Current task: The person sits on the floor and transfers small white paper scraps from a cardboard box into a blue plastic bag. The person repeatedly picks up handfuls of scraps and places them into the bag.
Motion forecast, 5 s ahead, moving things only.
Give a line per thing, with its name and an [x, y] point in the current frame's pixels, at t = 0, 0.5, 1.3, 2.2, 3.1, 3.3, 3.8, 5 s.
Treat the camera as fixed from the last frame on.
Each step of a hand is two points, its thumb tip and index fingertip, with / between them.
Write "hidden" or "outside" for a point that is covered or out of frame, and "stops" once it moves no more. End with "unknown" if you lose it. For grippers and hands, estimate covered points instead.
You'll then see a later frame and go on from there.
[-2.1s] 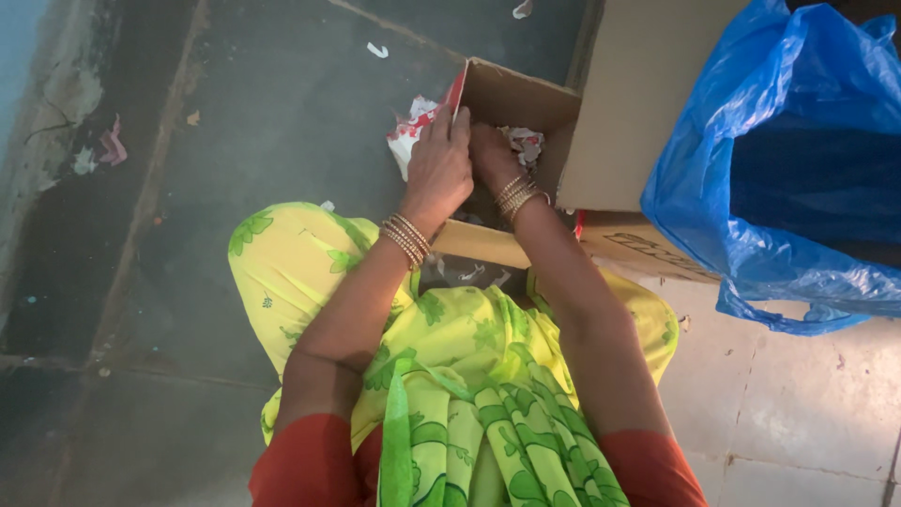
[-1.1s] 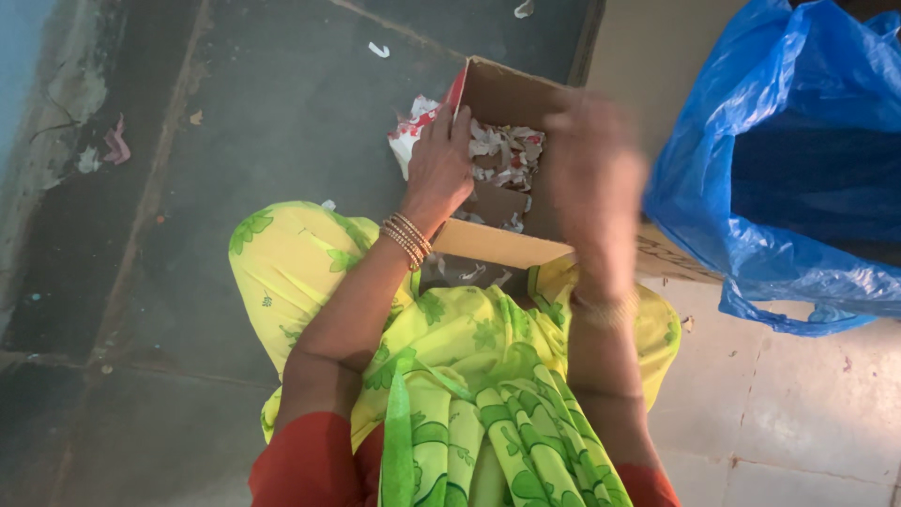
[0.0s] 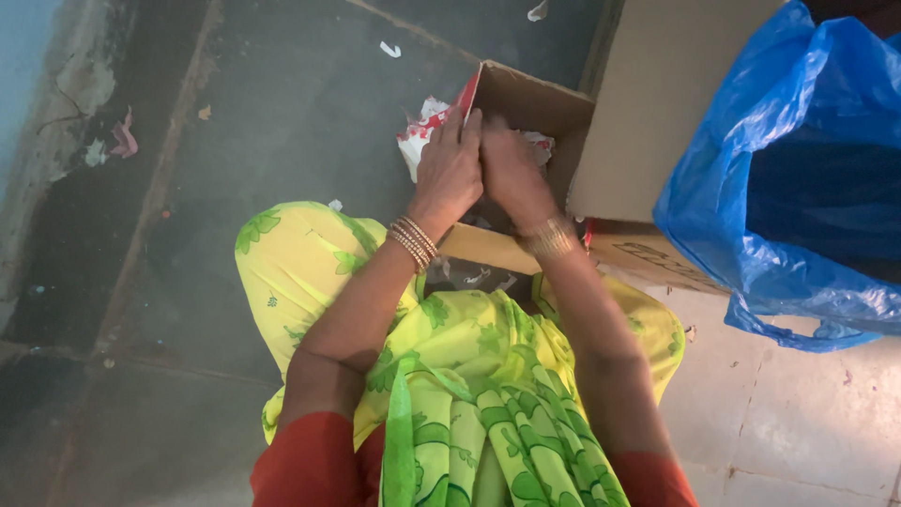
right hand: [478, 149]/[479, 134] outside/[894, 157] [460, 166]/[462, 137] [825, 171]/[837, 169] [485, 152]/[483, 139] [485, 154]/[488, 151] [609, 144]/[622, 139] [485, 169]/[484, 151]

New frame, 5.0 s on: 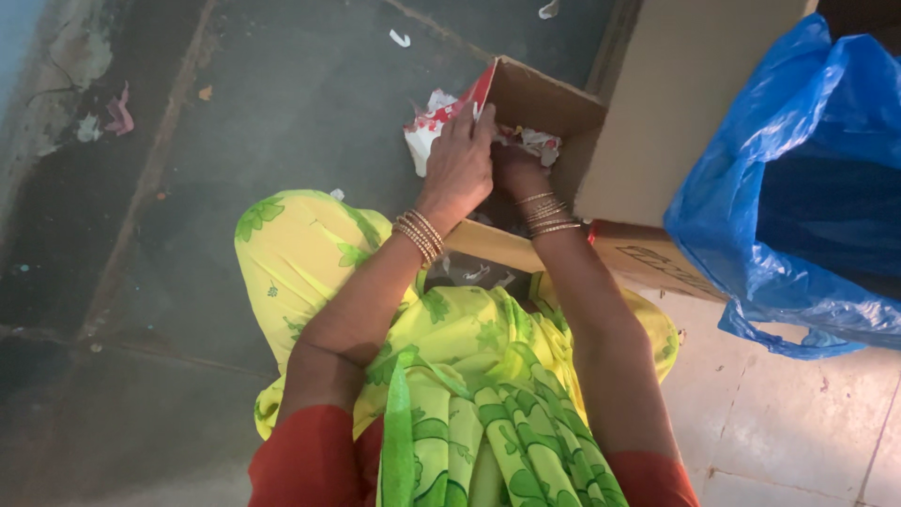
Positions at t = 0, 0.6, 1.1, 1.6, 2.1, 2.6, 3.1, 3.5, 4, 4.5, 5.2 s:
white paper scrap: hidden [511, 106] [840, 172] hidden hidden hidden hidden hidden hidden hidden hidden
white paper scrap: hidden hidden hidden hidden hidden [537, 126] [779, 209] hidden hidden hidden hidden
right hand: [487, 162]/[487, 144] [518, 123]/[521, 98] [862, 178]/outside [486, 162]/[488, 144] [472, 154]/[471, 134] [558, 146]/[567, 117] outside [494, 147]/[504, 140] [478, 151]/[478, 131] [497, 120]/[501, 113] [597, 158]/[600, 149]

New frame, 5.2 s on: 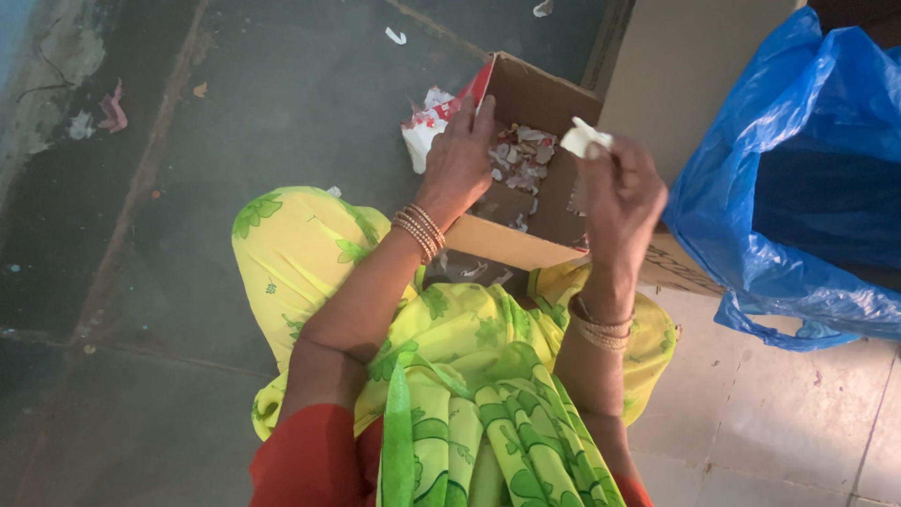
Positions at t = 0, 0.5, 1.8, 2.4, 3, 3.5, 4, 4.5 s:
white paper scrap: [584, 138] [874, 168] hidden hidden hidden hidden hidden hidden
left hand: [477, 153]/[486, 95] [482, 155]/[489, 95] [478, 154]/[483, 96] [479, 153]/[486, 95] [482, 157]/[489, 97] [478, 152]/[485, 95] [480, 152]/[486, 96] [505, 127]/[499, 86]
right hand: [597, 152]/[601, 142] [892, 195]/[866, 212] [456, 190]/[459, 172] [680, 169]/[695, 156] [525, 163]/[519, 139] [455, 181]/[450, 156] [474, 143]/[474, 122] [528, 114]/[523, 113]

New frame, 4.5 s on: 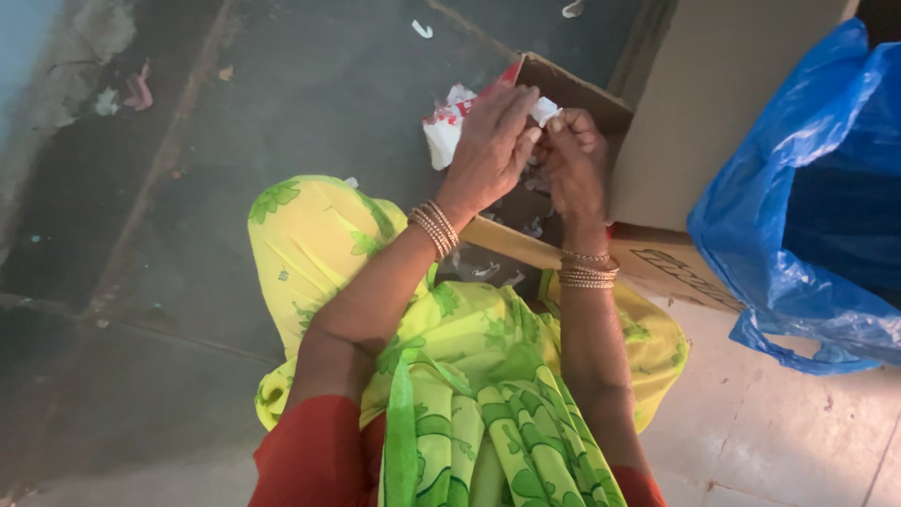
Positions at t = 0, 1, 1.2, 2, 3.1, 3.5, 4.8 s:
small open cardboard box: [549, 163] [528, 173] [544, 162] stops
white paper scrap: [545, 111] [554, 142] [627, 278] hidden hidden hidden hidden
left hand: [533, 131]/[531, 90] [487, 136]/[492, 120] [426, 114]/[431, 95] [474, 91]/[477, 64] [546, 177]/[544, 167] [541, 168]/[535, 158] [638, 269]/[643, 269]
right hand: [557, 119]/[551, 119] [565, 158]/[561, 153] [657, 303]/[667, 300] [896, 422]/outside [864, 440]/[871, 421] [838, 423]/[831, 402] [633, 257]/[632, 242]

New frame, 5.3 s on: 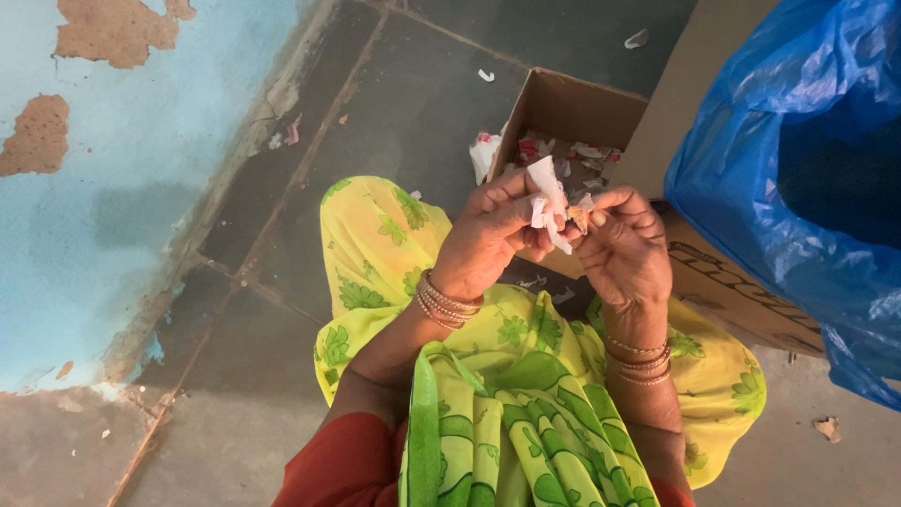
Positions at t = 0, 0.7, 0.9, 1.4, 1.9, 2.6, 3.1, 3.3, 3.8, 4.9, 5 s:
crumpled white paper scraps: [549, 203] [570, 213] [585, 240] [577, 269] [584, 245] [589, 261] [569, 204] hidden hidden hidden hidden
small brown paper scrap: [579, 217] [831, 191] hidden hidden hidden hidden hidden hidden hidden hidden hidden
left hand: [536, 198]/[552, 202] [561, 217]/[563, 221] [573, 246]/[572, 249] [574, 247]/[582, 245] [570, 237]/[580, 219] [569, 251]/[578, 237] [560, 196]/[562, 185] [583, 170]/[592, 149] [588, 250]/[588, 245] [569, 230]/[573, 233] [570, 229]/[574, 231]
right hand: [603, 211]/[596, 205] [888, 266]/[871, 259] [620, 260]/[632, 228] [656, 274]/[652, 259] unknown

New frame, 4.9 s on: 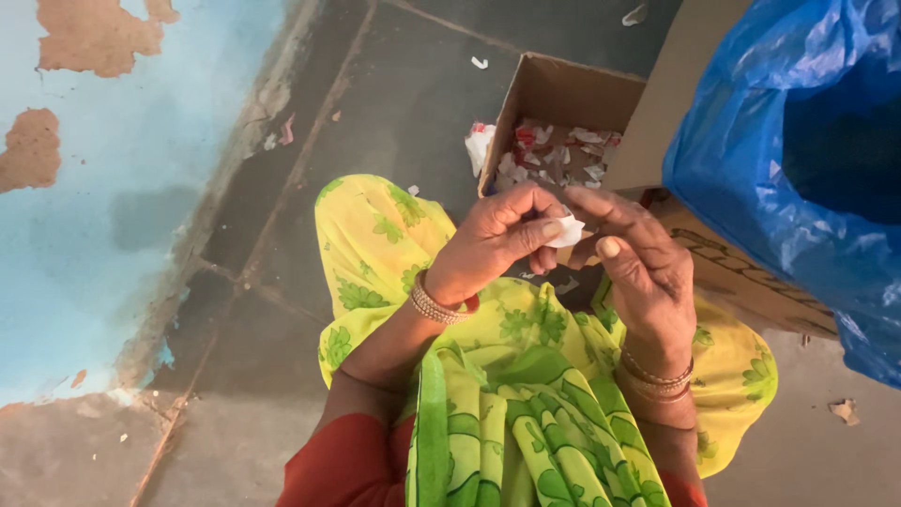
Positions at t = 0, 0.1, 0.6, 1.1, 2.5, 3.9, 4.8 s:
folded white paper strip: [566, 231] [567, 228] [577, 244] [606, 235] outside hidden hidden
left hand: [553, 225]/[558, 228] [553, 225]/[559, 226] [561, 244]/[566, 237] [556, 241]/[561, 236] [491, 179]/[490, 163] [490, 176]/[480, 127] [495, 172]/[485, 126]
right hand: [598, 239]/[585, 195] [588, 251]/[583, 201] [601, 242]/[601, 230] [666, 235]/[664, 226] [886, 283]/outside [583, 248]/[588, 231] [586, 242]/[592, 230]

